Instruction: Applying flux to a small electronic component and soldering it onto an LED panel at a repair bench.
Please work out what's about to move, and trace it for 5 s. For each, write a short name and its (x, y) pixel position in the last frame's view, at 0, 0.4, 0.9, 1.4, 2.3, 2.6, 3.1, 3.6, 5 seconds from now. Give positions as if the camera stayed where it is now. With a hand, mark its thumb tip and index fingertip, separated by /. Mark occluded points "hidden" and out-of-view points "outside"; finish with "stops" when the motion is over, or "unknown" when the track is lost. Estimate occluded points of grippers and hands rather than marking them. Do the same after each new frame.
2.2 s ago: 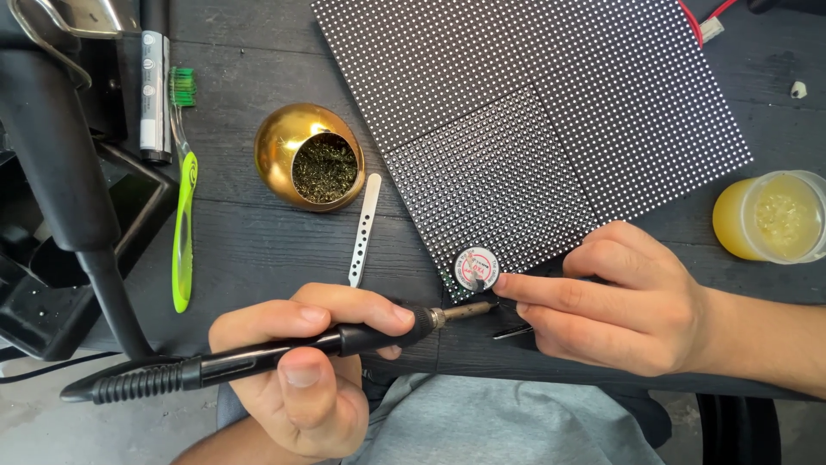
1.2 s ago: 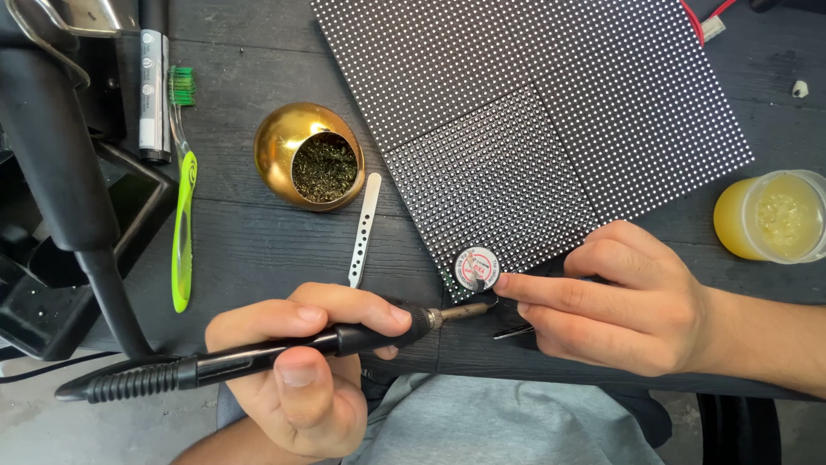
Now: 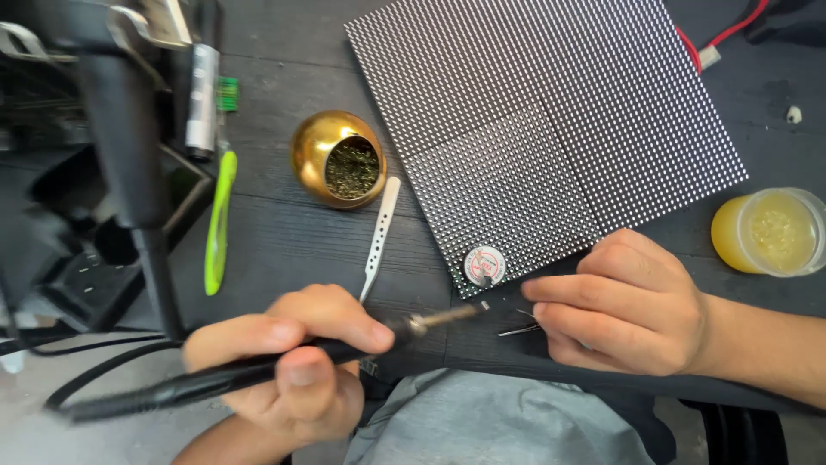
black-handled soldering iron: (290, 362) (273, 374) (266, 264) (238, 337) outside outside outside outside (800, 378)
black curved tweezers: (524, 329) (524, 329) (524, 329) (524, 329) (524, 329) (524, 329) (524, 329) (524, 329) (434, 340)
blue solder wire spool: hidden hidden hidden hidden (651, 224) (783, 92) (758, 89) (770, 67) (770, 67)
gold round tip cleaner pot: (338, 159) (338, 159) (346, 169) (348, 185) (298, 226) stops
left hand: (293, 366)/(278, 341) (316, 316)/(281, 317) (311, 249)/(336, 212) (311, 307)/(324, 280) outside unknown
right hand: (545, 320)/(546, 307) (590, 361)/(633, 330) (609, 318)/(645, 304) (632, 309)/(657, 283) (699, 290)/(691, 279) outside outside outside/(816, 249) (715, 320)/(737, 298)

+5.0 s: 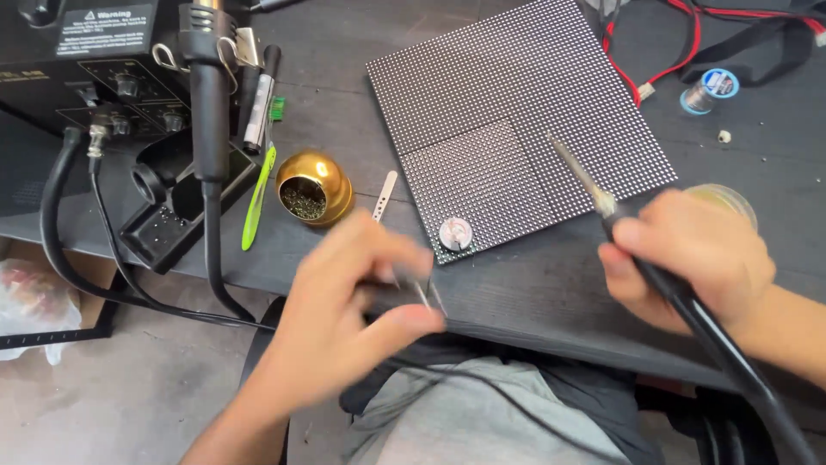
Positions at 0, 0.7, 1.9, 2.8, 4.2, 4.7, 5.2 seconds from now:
black-handled soldering iron: (671, 287) (610, 267) (606, 262) (602, 266) (603, 262) (540, 208) (529, 208)
black curved tweezers: (410, 284) (416, 268) (368, 269) (407, 239) (405, 232) (413, 242) (418, 242)
small round magnet with red-and-white label: (454, 234) (452, 212) stops
tiny silver component strip: hidden hidden hidden hidden (476, 205) (465, 206) (460, 213)
left hand: (436, 325)/(430, 275) (450, 205)/(451, 186) (423, 236)/(429, 221) (455, 202)/(451, 199) (446, 200)/(439, 196) (440, 208)/(434, 201) (436, 208)/(433, 200)
right hand: (615, 251)/(624, 228) (611, 301)/(604, 273) (587, 290)/(579, 256) (590, 290)/(579, 259) (565, 274)/(565, 253) (476, 238)/(507, 194) (475, 222)/(495, 201)

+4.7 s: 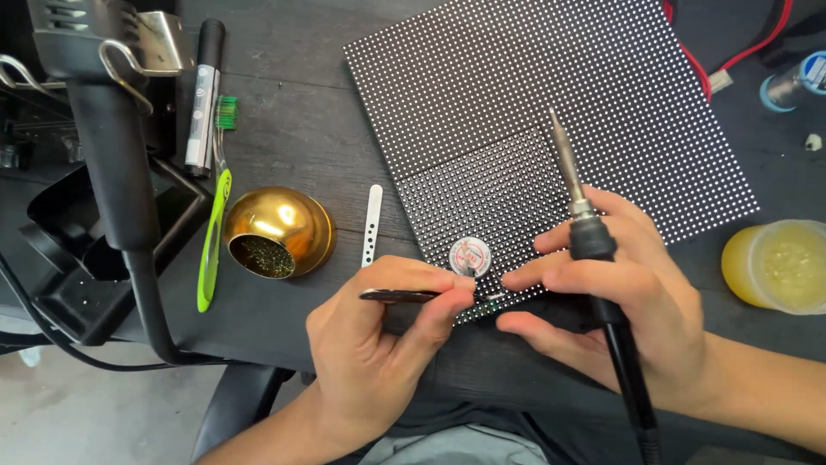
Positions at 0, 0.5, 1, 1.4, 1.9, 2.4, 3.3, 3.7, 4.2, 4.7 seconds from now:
black-handled soldering iron: (604, 297) (588, 297) (595, 297) (594, 287) stops
black curved tweezers: (416, 296) (415, 296) (383, 296) (420, 325) (413, 317) (417, 312) (406, 303) (407, 302) stops
tiny silver component strip: (496, 296) (487, 299) (479, 300) (496, 296) (492, 277) (497, 290) stops
left hand: (459, 298)/(450, 283) (453, 299)/(449, 283) (424, 303)/(412, 285) (439, 335)/(409, 316) (441, 314)/(437, 297) (455, 311)/(440, 294) (449, 302)/(433, 286) stops
right hand: (505, 320)/(557, 278) (504, 299)/(540, 287) (509, 296)/(546, 284) (510, 294)/(547, 282) (510, 293)/(549, 276) (514, 295)/(555, 277) (515, 295)/(557, 279) (508, 304)/(555, 276) (517, 295)/(553, 280) (515, 295)/(552, 279)

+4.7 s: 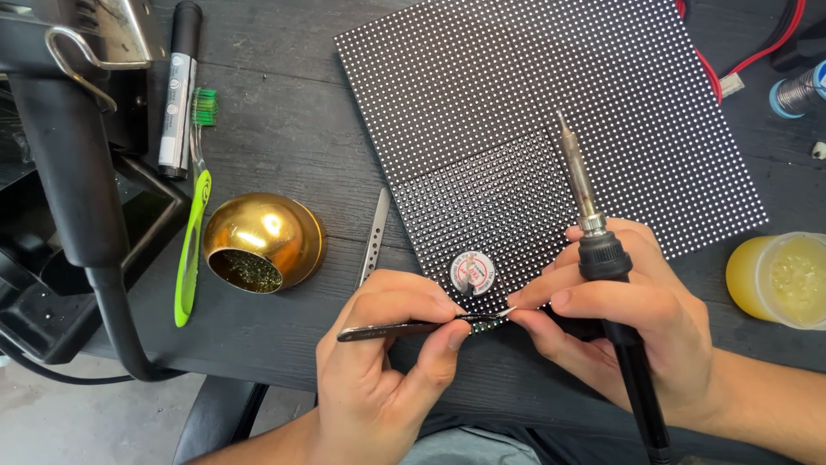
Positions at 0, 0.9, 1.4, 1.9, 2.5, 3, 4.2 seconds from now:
black-handled soldering iron: (616, 310) (697, 413) (681, 411) (657, 432) (633, 412) (630, 397) (622, 390)
black curved tweezers: (413, 328) (413, 319) (415, 311) (423, 314) (429, 312) stops
tiny silver component strip: (506, 311) (503, 315) (501, 291) (505, 291) (510, 288) stops
left hand: (459, 326)/(442, 308) (459, 320)/(454, 313) (460, 307)/(459, 297) (467, 310)/(463, 302) (476, 304)/(471, 297) stops
right hand: (521, 316)/(566, 306) outside/(669, 371) (666, 448)/(667, 410) (652, 434)/(668, 436) (631, 400)/(672, 432) (628, 388)/(668, 418) (617, 380)/(668, 416)

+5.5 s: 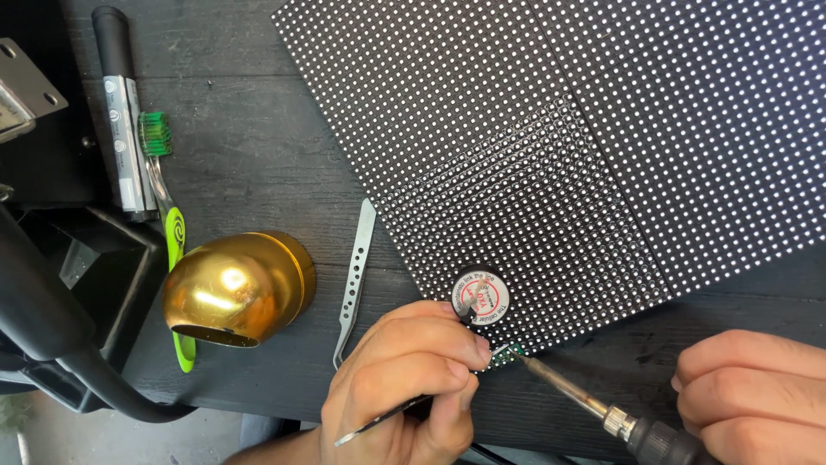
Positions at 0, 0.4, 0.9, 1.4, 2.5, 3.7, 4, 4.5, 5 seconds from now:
black-handled soldering iron: (671, 447) (678, 449) (675, 450) (670, 447) (673, 444) (690, 444) (682, 446) (675, 444) (683, 437)
right hand: (665, 442)/outside (666, 440)/outside (670, 441)/outside (660, 439)/outside (662, 442)/outside (692, 445)/(738, 457) (674, 443)/outside (662, 447)/outside (685, 456)/(726, 464)

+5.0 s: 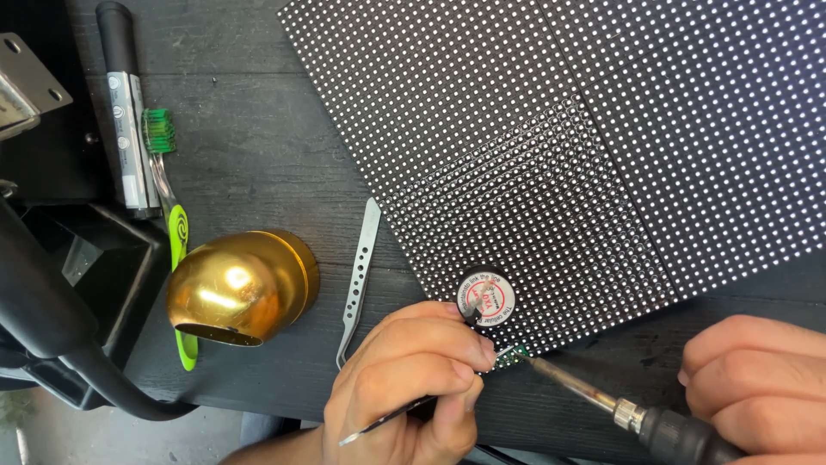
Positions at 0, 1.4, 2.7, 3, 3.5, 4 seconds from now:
right hand: (689, 458)/outside (692, 464)/outside outside outside outside/(709, 459) outside/(709, 462)

